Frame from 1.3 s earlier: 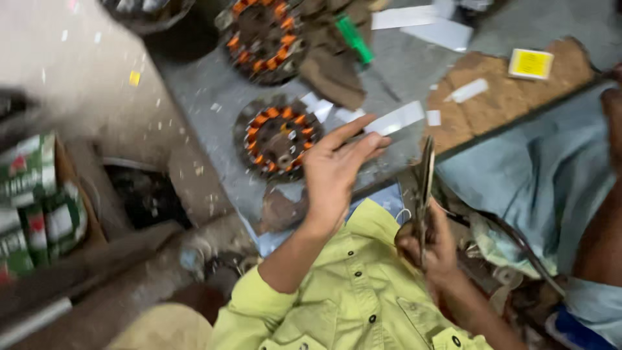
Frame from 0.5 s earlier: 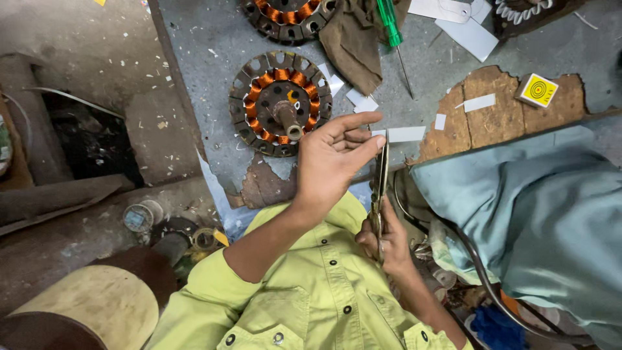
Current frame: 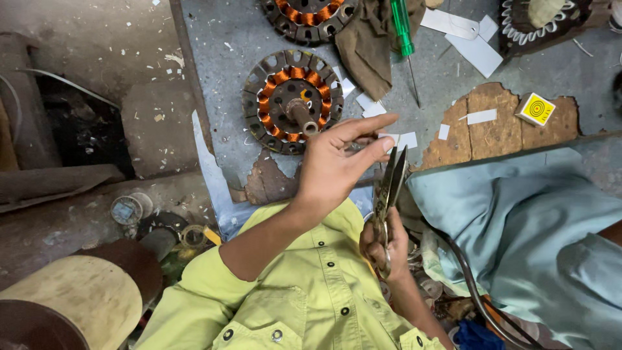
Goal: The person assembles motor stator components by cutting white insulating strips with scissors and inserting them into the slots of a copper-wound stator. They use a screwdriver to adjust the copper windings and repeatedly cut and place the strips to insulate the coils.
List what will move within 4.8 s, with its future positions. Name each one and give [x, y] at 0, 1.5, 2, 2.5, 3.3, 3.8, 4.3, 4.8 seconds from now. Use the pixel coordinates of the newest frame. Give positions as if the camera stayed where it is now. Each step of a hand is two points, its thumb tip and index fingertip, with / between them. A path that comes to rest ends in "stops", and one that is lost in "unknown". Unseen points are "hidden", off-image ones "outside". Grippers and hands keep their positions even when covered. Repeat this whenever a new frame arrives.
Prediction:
large steel scissors: [383, 206] [449, 101] stops
copper-wound stator with shaft: [294, 102] [294, 102] [294, 102] [286, 108] [313, 164] [318, 166] [321, 167] [318, 159]
small white insulating piece: [388, 140] [346, 182] [361, 172] [374, 173] [330, 177] [335, 178] [338, 179] [336, 167]
left hand: [387, 146]/[392, 119] [334, 183]/[336, 165] [230, 100]/[205, 68] [269, 92]/[258, 54] [311, 184]/[304, 146] [318, 184]/[322, 151] [319, 183]/[324, 151] [315, 175]/[322, 140]
right hand: [373, 248]/[374, 208] [375, 203]/[384, 172] [366, 180]/[370, 170] [380, 184]/[385, 173] [334, 183]/[332, 180] [336, 184]/[335, 179] [342, 190]/[334, 180] [341, 192]/[335, 166]

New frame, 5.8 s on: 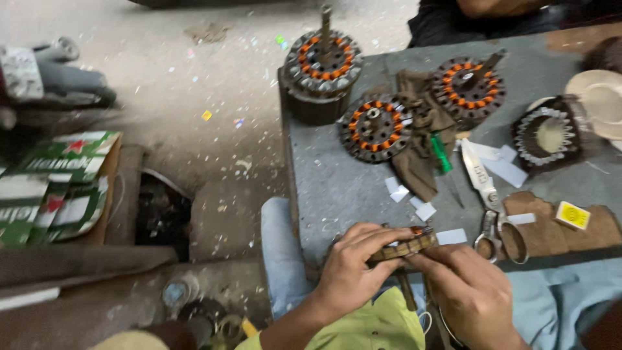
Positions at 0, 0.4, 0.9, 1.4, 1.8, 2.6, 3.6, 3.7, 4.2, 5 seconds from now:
copper-wound stator with shaft: [400, 247] [392, 259] [392, 281] [397, 263] [394, 255] [394, 252] [396, 248] [397, 250] [370, 215] [372, 212]
green-handled screwdriver: [446, 167] [446, 167] [446, 167] [446, 167] [463, 180] [472, 270] [483, 273] [476, 280] [467, 172] [455, 180]
left hand: [400, 264]/[406, 233] [399, 285]/[395, 240] [399, 316]/[387, 266] [400, 285]/[377, 239] [393, 273]/[387, 227] [403, 272]/[407, 238] [403, 260]/[402, 234] [403, 260]/[401, 236] [365, 205]/[356, 185] [448, 279]/[454, 246]
right hand: [429, 275]/[416, 254] [405, 270]/[436, 240] [407, 279]/[415, 278] [437, 265]/[433, 233] [459, 195]/[467, 193] [442, 260]/[486, 253] [457, 259]/[503, 262] [447, 261]/[490, 269] [461, 186]/[476, 171] [489, 253]/[508, 215]

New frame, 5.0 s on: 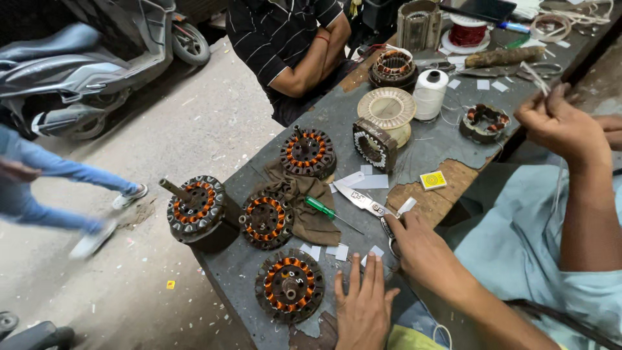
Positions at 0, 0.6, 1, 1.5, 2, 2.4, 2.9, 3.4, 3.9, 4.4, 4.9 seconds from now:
large steel scissors: [377, 210] [394, 224] [442, 286] [417, 318] [429, 313] [424, 317] [430, 265] [376, 212] stops
copper-wound stator with shaft: [290, 285] [290, 285] [290, 285] [290, 285] [290, 285] [290, 285] [290, 285] [290, 285] [290, 285] [293, 291] [324, 311]
white insulating strip: [373, 255] [389, 276] [359, 255] [375, 262] [361, 255] stops
small white insulating piece: hidden hidden hidden hidden [363, 263] [362, 268] [365, 280] [365, 312] [376, 295] [378, 274] [337, 314]
left hand: [394, 290]/[375, 261] [390, 299]/[392, 280] [353, 268]/[350, 254] [368, 272]/[356, 256] [362, 269]/[359, 254] [362, 270]/[348, 251] [366, 282]/[362, 267] [360, 317]/[356, 302] [263, 310]/[247, 310] [292, 291]/[267, 275] [332, 326]/[311, 302]
right hand: [400, 246]/[387, 212] [421, 262]/[410, 216] [436, 331]/[448, 280] outside/[415, 307] outside/[425, 304] outside/[418, 313] [430, 305]/[421, 256] [388, 242]/[379, 224] [387, 294]/[383, 286] [382, 276]/[382, 259] [344, 317]/[338, 316]

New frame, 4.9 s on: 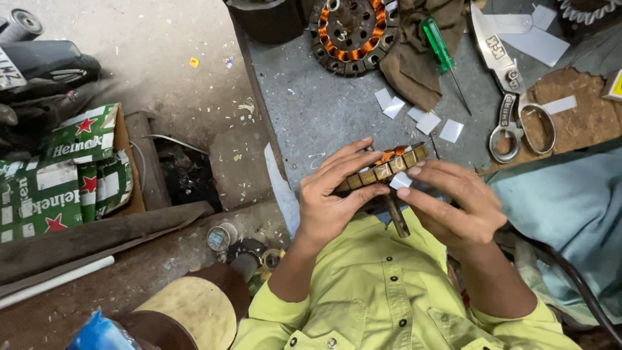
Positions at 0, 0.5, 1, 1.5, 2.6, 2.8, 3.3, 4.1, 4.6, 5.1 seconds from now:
copper-wound stator with shaft: [381, 169] [388, 171] [389, 173] [389, 173] [396, 189] [394, 189] [367, 168] [377, 165] stops
green-handled screwdriver: [448, 64] [448, 64] [448, 64] [448, 64] [448, 64] [448, 64] [448, 65] [488, 159] [475, 186] [490, 166]
left hand: [384, 188]/[375, 154] [389, 192]/[388, 156] [387, 187]/[391, 158] [389, 192]/[392, 158] [410, 227]/[389, 176] [408, 227]/[387, 175] [380, 187]/[355, 133] [391, 186]/[387, 146] [390, 174]/[387, 149] [390, 174]/[390, 148]
right hand: [405, 187]/[404, 185] [409, 188]/[405, 183] [410, 192]/[400, 184] [414, 199]/[393, 178] [417, 191]/[422, 178] [418, 194]/[419, 180] [446, 82]/[460, 72] [453, 160]/[493, 142] [432, 169]/[474, 169] [459, 154]/[492, 150]

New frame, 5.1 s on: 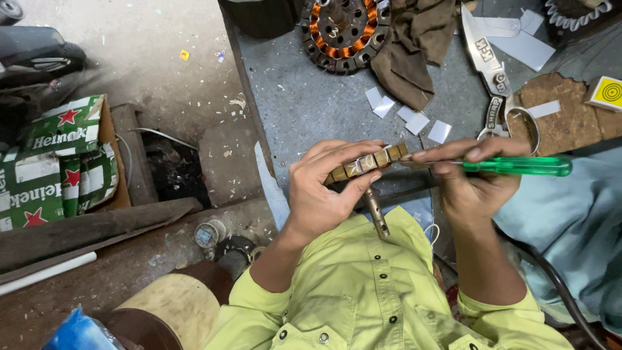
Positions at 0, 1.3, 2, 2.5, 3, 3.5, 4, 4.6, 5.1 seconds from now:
large steel scissors: [500, 89] [509, 93] [495, 194] [437, 212] [447, 210] [437, 215] [493, 165] [501, 83] [485, 86]
copper-wound stator with shaft: [365, 163] [333, 126] stops
green-handled screwdriver: [471, 166] [448, 57] stops
white insulating strip: [439, 131] [441, 137] [449, 141] [446, 149] [448, 146] [440, 147] [429, 166] [400, 180] [450, 162]
left hand: [375, 173]/[375, 147] [439, 197]/[448, 149] [437, 152]/[438, 130] [440, 153]/[436, 124] [440, 150]/[445, 133] [439, 152]/[436, 118] [424, 171]/[431, 156] [393, 183]/[394, 166] [297, 127]/[289, 110]
right hand: [442, 155]/[474, 151] [491, 144]/[527, 94] [458, 226]/[491, 186] [414, 254]/[436, 197] [431, 248]/[442, 205] [418, 250]/[441, 195] [458, 194]/[499, 143] [469, 147]/[477, 120] [459, 163]/[464, 156]

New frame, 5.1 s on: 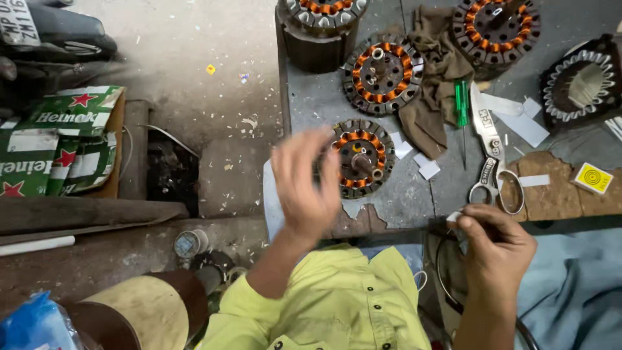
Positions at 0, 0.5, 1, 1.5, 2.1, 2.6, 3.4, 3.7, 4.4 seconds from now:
copper-wound stator with shaft: [358, 158] [370, 186] [377, 209] [375, 208] [376, 209] [376, 210] [377, 209] [367, 209] [367, 215]
white insulating strip: [454, 217] [432, 216] [390, 221] [389, 217] [391, 219] [393, 218] [391, 216] [389, 213] hidden
left hand: [331, 157]/[328, 141] [351, 188]/[356, 169] [365, 223]/[367, 193] [376, 220]/[379, 196] [377, 220]/[379, 196] [375, 221]/[378, 196] [377, 223]/[379, 194] [365, 221]/[372, 193] [372, 236]/[369, 193]
right hand: [462, 219]/[467, 214] [434, 217]/[449, 207] [396, 228]/[395, 223] [392, 227]/[391, 219] [395, 233]/[390, 218] [393, 232]/[390, 216] [395, 232]/[390, 213] [393, 245]/[388, 213] [380, 230]/[404, 192]

